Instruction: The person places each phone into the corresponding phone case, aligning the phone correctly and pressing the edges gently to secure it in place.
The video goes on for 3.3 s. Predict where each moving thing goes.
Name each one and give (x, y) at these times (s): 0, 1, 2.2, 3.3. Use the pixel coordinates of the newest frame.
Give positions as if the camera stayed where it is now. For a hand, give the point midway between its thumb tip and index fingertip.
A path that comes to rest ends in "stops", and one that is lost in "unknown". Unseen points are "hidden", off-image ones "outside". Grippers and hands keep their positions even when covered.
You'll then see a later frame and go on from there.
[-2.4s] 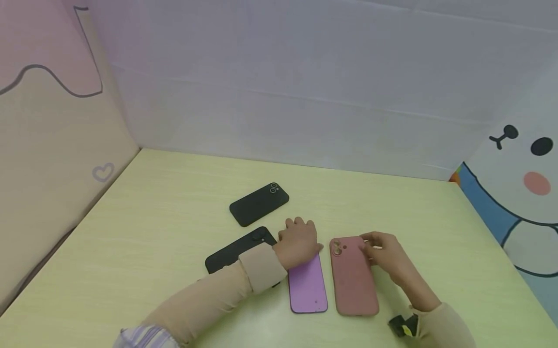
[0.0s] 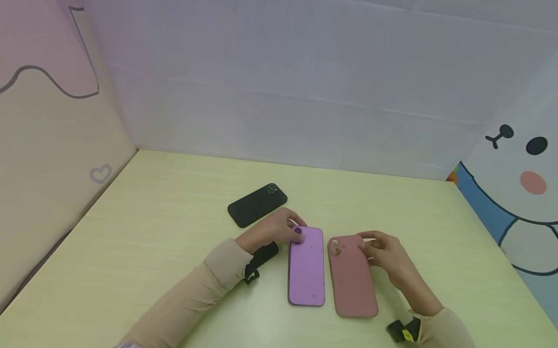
purple phone: (306, 266) (305, 262) (299, 241) (297, 238)
pink phone case: (352, 276) (354, 273) (346, 253) (326, 242)
left hand: (303, 234) (299, 227) (289, 206) (291, 202)
right hand: (360, 240) (362, 235) (359, 218) (339, 210)

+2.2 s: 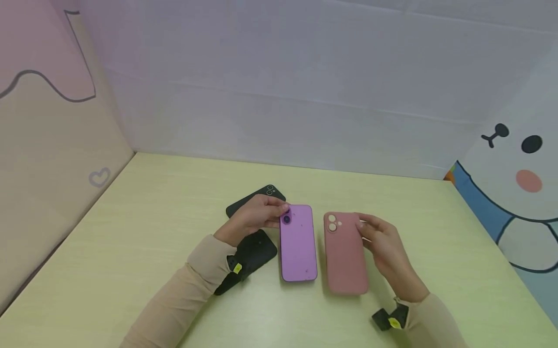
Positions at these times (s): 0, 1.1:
pink phone case: (345, 253) (325, 242)
right hand: (357, 219) (337, 210)

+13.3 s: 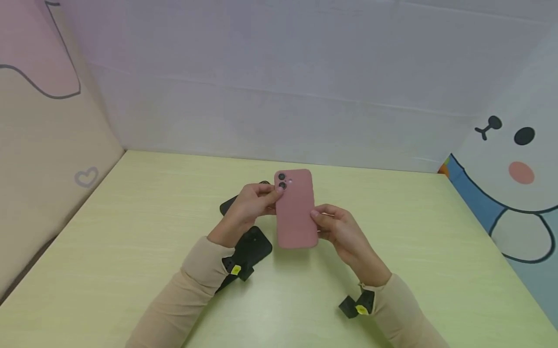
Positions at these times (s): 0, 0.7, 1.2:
pink phone case: (296, 209) (296, 229) (300, 228)
left hand: (283, 192) (294, 204) (296, 206)
right hand: (308, 214) (318, 203) (328, 203)

